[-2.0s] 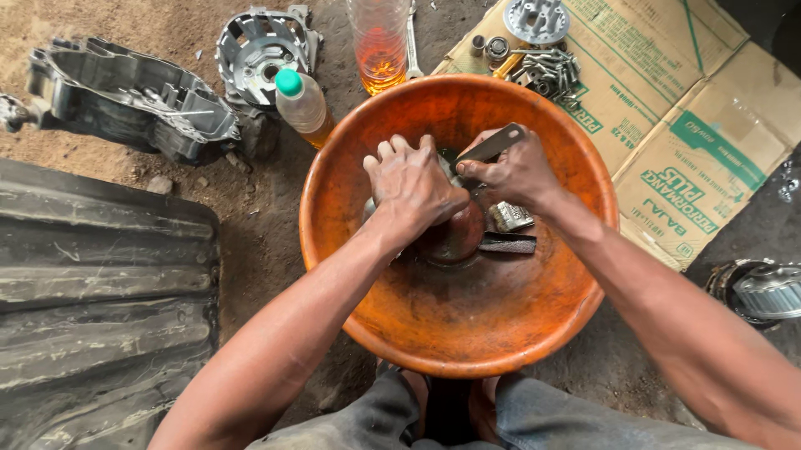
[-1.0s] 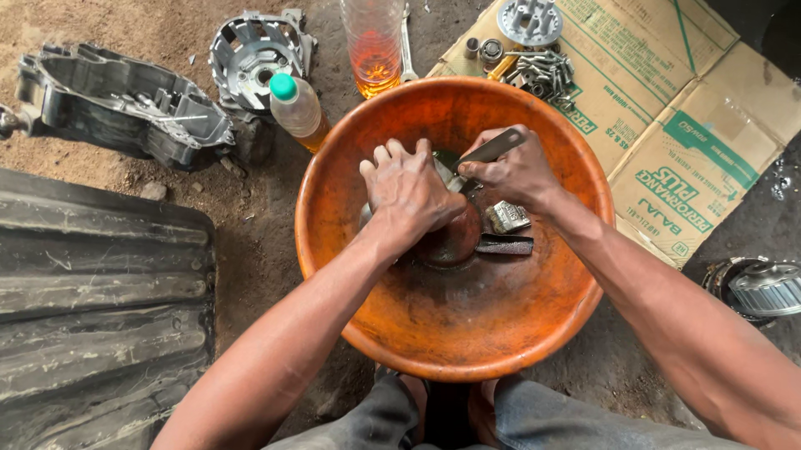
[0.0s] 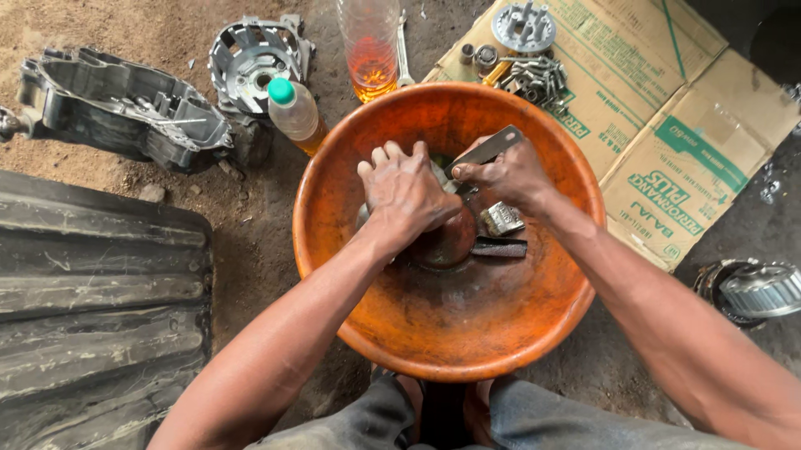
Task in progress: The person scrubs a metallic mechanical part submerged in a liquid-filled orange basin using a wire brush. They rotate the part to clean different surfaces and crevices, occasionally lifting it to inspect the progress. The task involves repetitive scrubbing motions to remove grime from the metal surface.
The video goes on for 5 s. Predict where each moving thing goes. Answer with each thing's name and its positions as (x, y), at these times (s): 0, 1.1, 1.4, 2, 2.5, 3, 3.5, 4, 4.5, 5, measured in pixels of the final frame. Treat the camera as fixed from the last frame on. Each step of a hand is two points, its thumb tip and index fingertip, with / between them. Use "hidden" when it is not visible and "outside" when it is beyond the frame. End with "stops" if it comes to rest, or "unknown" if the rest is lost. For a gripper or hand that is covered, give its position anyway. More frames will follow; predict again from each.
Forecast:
flat steel scraper blade: (483, 151) (486, 147) (487, 151) (483, 152) (483, 153) (482, 150) (487, 151) (482, 152) (479, 153) (484, 175)
right hand: (457, 173)/(462, 169) (459, 172)/(465, 167) (461, 170)/(468, 167) (457, 179)/(463, 175) (462, 183)/(464, 177) (462, 180)/(463, 175) (464, 180)/(467, 175) (456, 177)/(461, 172) (455, 178)/(462, 175) (485, 217)/(483, 195)

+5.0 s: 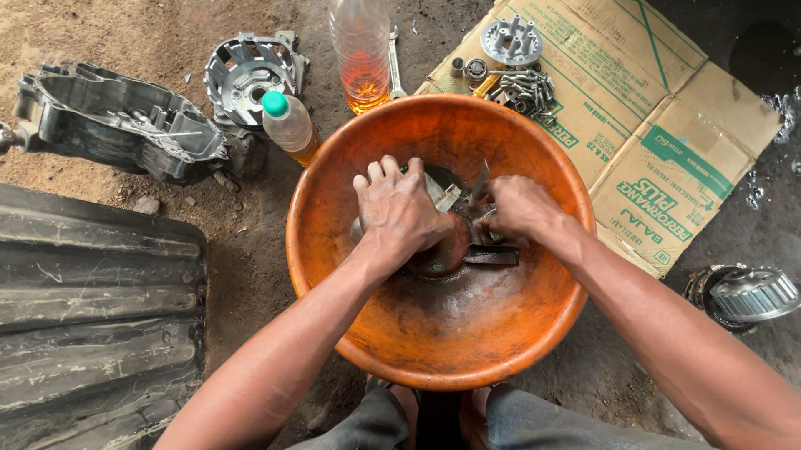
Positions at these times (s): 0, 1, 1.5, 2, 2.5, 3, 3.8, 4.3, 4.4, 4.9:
gray metal engine valve cover: (407, 219) (408, 219) (408, 219) (416, 215) (412, 233) (410, 248) (425, 263) (425, 251) stops
flat steel scraper blade: (479, 186) (420, 168) (420, 168) (420, 168) (420, 168) (429, 177) (482, 164) (451, 149) (447, 148) (436, 155)
small brush with silver metal band: (491, 230) (458, 186) (474, 179) (493, 180) hidden hidden (476, 216) (476, 216) (476, 216) hidden
left hand: (446, 220)/(414, 172) (454, 222)/(421, 169) (449, 224)/(422, 174) (422, 223)/(411, 150) (379, 256)/(403, 201) (376, 256)/(423, 219) (431, 231)/(454, 215) (429, 202)/(423, 196) (438, 200)/(419, 178) (436, 199)/(432, 176)
right hand: (481, 227)/(479, 206) (457, 186)/(446, 174) (474, 178)/(468, 172) (479, 189)/(479, 184) (426, 186)/(431, 157) (430, 195)/(437, 180) (472, 179)/(470, 177) (436, 175)/(435, 169) (434, 175)/(433, 167) (429, 174)/(429, 167)

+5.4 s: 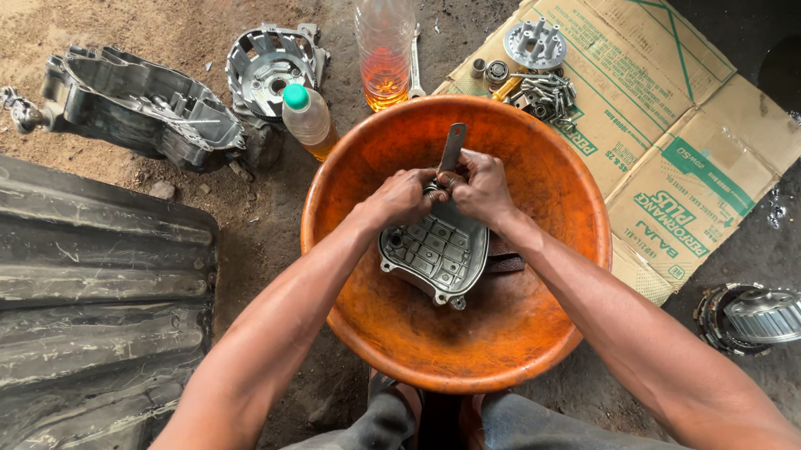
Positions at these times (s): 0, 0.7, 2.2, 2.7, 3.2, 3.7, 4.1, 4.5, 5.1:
flat steel scraper blade: (451, 154) (451, 157) (484, 140) (479, 145) (452, 175) (448, 171) (452, 175) (445, 175) (441, 179)
left hand: (443, 198)/(441, 176) (443, 194)/(441, 177) (444, 191)/(447, 186) (426, 188)/(451, 185) stops
right hand: (447, 174)/(442, 172) (447, 170)/(437, 167) (459, 158)/(457, 157) (458, 166)/(455, 162) (448, 184)/(443, 179) (440, 180)/(440, 178) (448, 183)/(442, 177) (442, 183)/(440, 182) (440, 181)/(441, 185)

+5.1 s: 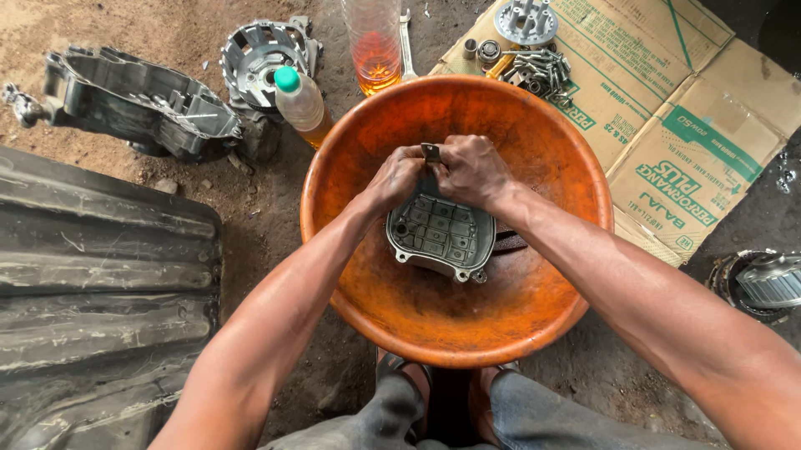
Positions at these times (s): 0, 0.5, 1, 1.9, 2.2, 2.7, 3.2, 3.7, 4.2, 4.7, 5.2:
gray metal engine valve cover: (441, 225) (442, 230) (445, 234) (440, 237) (403, 226) (415, 220) (409, 219) stops
flat steel scraper blade: (431, 154) (433, 163) (431, 169) (469, 147) hidden hidden hidden hidden hidden (456, 176) (456, 176)
small brush with silver metal band: hidden hidden hidden (484, 202) (484, 202) (485, 194) (459, 152) (456, 156) (448, 155) (464, 161) (464, 130)
left hand: (422, 166)/(439, 166) (421, 170)/(440, 162) (428, 181)/(443, 176) (420, 191)/(437, 171) (420, 187)/(457, 189) (440, 183)/(448, 177) (423, 186)/(426, 187) (425, 181)/(425, 184) (429, 183)/(425, 186) (428, 186)/(426, 185) (425, 189)/(424, 190)
right hand: (431, 157)/(433, 162) (435, 161)/(420, 158) (438, 168)/(434, 170) (468, 169)/(475, 170) (476, 185)/(478, 169) (485, 216)/(480, 182) (463, 165)/(462, 148) (452, 167)/(464, 157) (453, 166)/(462, 164) (458, 164)/(472, 144) (461, 138)/(467, 120)

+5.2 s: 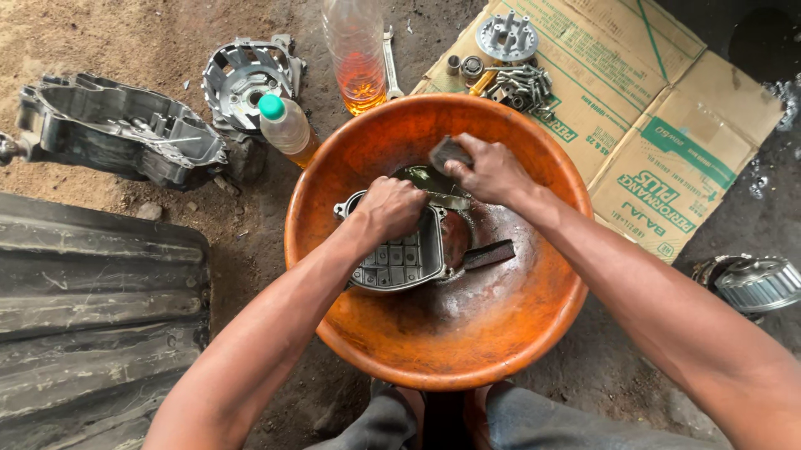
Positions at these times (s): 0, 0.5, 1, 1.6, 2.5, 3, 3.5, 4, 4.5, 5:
flat steel scraper blade: (444, 200) (444, 197) (453, 164) (433, 177) (434, 186) (443, 181) (433, 188) (446, 191) (442, 189) (438, 187)
small brush with silver metal band: (448, 155) (406, 171) (406, 171) (406, 171) hidden hidden hidden hidden hidden hidden
left hand: (411, 212)/(409, 212) (409, 212)/(417, 207) (416, 204)/(420, 205) (420, 201)/(419, 201) (421, 206)/(421, 201) (421, 207)/(426, 200) stops
right hand: (445, 164)/(451, 144) (465, 211)/(459, 205) (446, 193)/(446, 179) (454, 197)/(450, 204) (457, 205)/(449, 213) (448, 207)/(442, 209) (452, 213)/(446, 209) (462, 202)/(455, 208) (460, 195)/(448, 203) (467, 204)/(443, 200)

